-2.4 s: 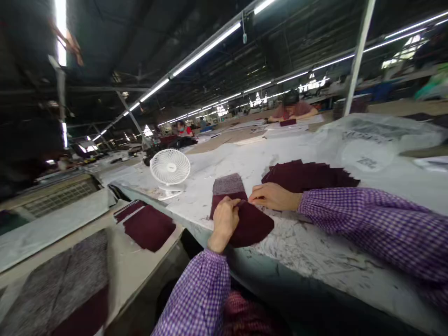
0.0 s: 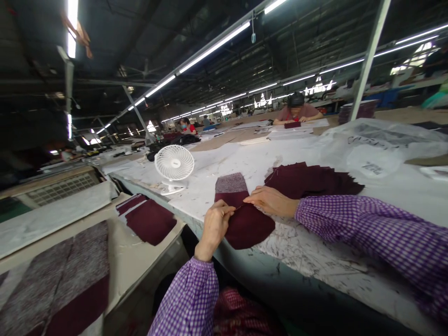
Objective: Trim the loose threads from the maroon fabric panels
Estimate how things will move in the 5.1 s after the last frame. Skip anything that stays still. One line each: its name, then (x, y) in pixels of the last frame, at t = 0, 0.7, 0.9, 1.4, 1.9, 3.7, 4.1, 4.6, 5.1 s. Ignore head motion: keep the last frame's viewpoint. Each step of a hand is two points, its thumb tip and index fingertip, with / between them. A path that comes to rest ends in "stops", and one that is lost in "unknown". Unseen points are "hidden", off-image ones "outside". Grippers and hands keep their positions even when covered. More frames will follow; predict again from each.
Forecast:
maroon fabric panel: (249, 227) (243, 230) (242, 230) (241, 231) (239, 232) (257, 223) (293, 185) stops
maroon fabric panel: hidden hidden hidden hidden hidden hidden (234, 204) (225, 205) (257, 158)
left hand: (232, 210)/(239, 209) (225, 214)/(229, 216) (221, 217)/(227, 217) (213, 220)/(218, 218) (208, 222)/(215, 222) (211, 229)/(215, 224) (225, 216)/(226, 215) (204, 200)/(207, 203) (221, 207)/(226, 205)
right hand: (249, 201)/(244, 204) (249, 206)/(234, 212) (247, 207)/(231, 213) (245, 207)/(226, 215) (243, 205)/(220, 218) (250, 198)/(248, 198) (282, 170)/(275, 167) (231, 199)/(231, 207) (263, 148)/(262, 154)

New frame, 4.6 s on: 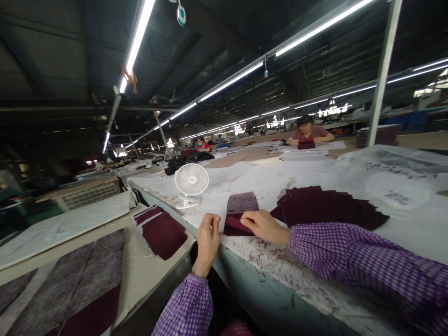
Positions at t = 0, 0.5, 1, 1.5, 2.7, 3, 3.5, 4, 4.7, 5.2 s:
maroon fabric panel: (237, 224) (270, 180) (230, 233) (243, 252) (248, 256) (254, 244) (253, 248) (254, 247) stops
left hand: (218, 218)/(221, 221) (233, 227)/(238, 225) (220, 222)/(219, 220) (227, 239)/(222, 227) (233, 222)/(232, 220) (246, 220)/(250, 219) (251, 221)/(256, 223) (251, 223)/(258, 224) (236, 227)/(243, 231) (227, 233)/(232, 236)
right hand: (244, 219)/(244, 227) (275, 171)/(274, 177) (235, 251)/(237, 252) (237, 224)/(231, 216) (246, 234)/(241, 227) (259, 226)/(254, 214) (264, 223)/(260, 223) (264, 222)/(253, 215) (262, 224)/(250, 226) (252, 225)/(235, 229)

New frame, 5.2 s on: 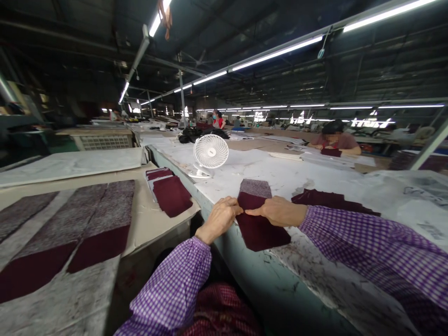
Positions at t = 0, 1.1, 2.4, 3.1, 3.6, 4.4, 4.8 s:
maroon fabric panel: (262, 231) (260, 227) (324, 204) stops
maroon fabric panel: hidden hidden (267, 219) (261, 215) (265, 210) (261, 231) (261, 235)
grey and maroon fabric stack: (255, 195) (255, 195) (256, 204) (242, 197) stops
left hand: (241, 211)/(244, 215) (233, 213)/(241, 199) (261, 225)/(256, 219) (245, 215)/(246, 223) (246, 224)/(256, 215) (253, 209)/(246, 200) (253, 211)/(246, 198)
right hand: (267, 211)/(247, 211) (252, 213)/(240, 200) (270, 195)/(264, 187) (252, 203)/(251, 210) (257, 199)/(264, 203) (270, 209)/(259, 203) (271, 217)/(258, 203)

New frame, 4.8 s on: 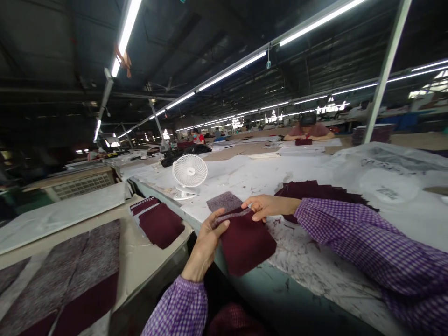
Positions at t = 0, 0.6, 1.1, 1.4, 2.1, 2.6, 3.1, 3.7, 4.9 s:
maroon fabric panel: (246, 242) (253, 240) (252, 240) (252, 241) (253, 240) (256, 240) (255, 240) (256, 241) (297, 203)
left hand: (232, 221)/(227, 209) (245, 215)/(250, 213) (249, 216)/(253, 220) (249, 216)/(253, 220) (235, 223)/(242, 225) (231, 224)/(237, 229) (217, 227)/(221, 223) (215, 230)/(221, 221) (234, 240)/(235, 231)
right hand: (253, 221)/(241, 210) (258, 217)/(250, 207) (261, 216)/(256, 218) (261, 216)/(255, 216) (257, 215)/(247, 217) (254, 217)/(237, 224) (252, 218)/(230, 226) (242, 225)/(227, 226) (284, 187)/(278, 180)

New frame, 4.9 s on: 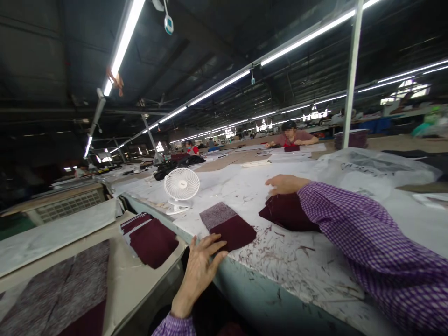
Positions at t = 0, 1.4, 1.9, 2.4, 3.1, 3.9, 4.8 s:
maroon fabric panel: (288, 209) (292, 200) stops
maroon fabric panel: (234, 232) (236, 214) (234, 198) (229, 252) (234, 256) (239, 253) (244, 250)
left hand: (226, 251)/(228, 242) (227, 233)/(233, 234) (212, 218)/(225, 222) unknown
right hand: (273, 194)/(267, 188) (237, 205)/(241, 212) (231, 194)/(238, 202) (223, 245)/(213, 212) (230, 235)/(220, 220) (239, 228)/(229, 216) (251, 226)/(246, 226)

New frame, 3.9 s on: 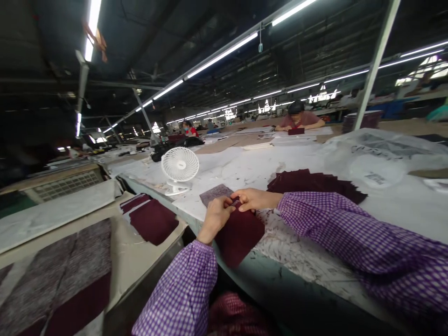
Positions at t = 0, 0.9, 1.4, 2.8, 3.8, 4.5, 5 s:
maroon fabric panel: (239, 234) (244, 232) (244, 231) (243, 232) (248, 227) (247, 225) (250, 206)
left hand: (234, 208)/(234, 205) (241, 207)/(245, 210) (235, 210)/(240, 210) (209, 220)/(211, 221) (218, 233)/(220, 217) (220, 233)/(220, 218) (220, 234)/(214, 210)
right hand: (241, 211)/(230, 199) (253, 209)/(247, 208) (250, 206)/(241, 207) (238, 212)/(221, 218) (239, 213)/(232, 212) (231, 213)/(228, 210) (239, 183)/(239, 188)

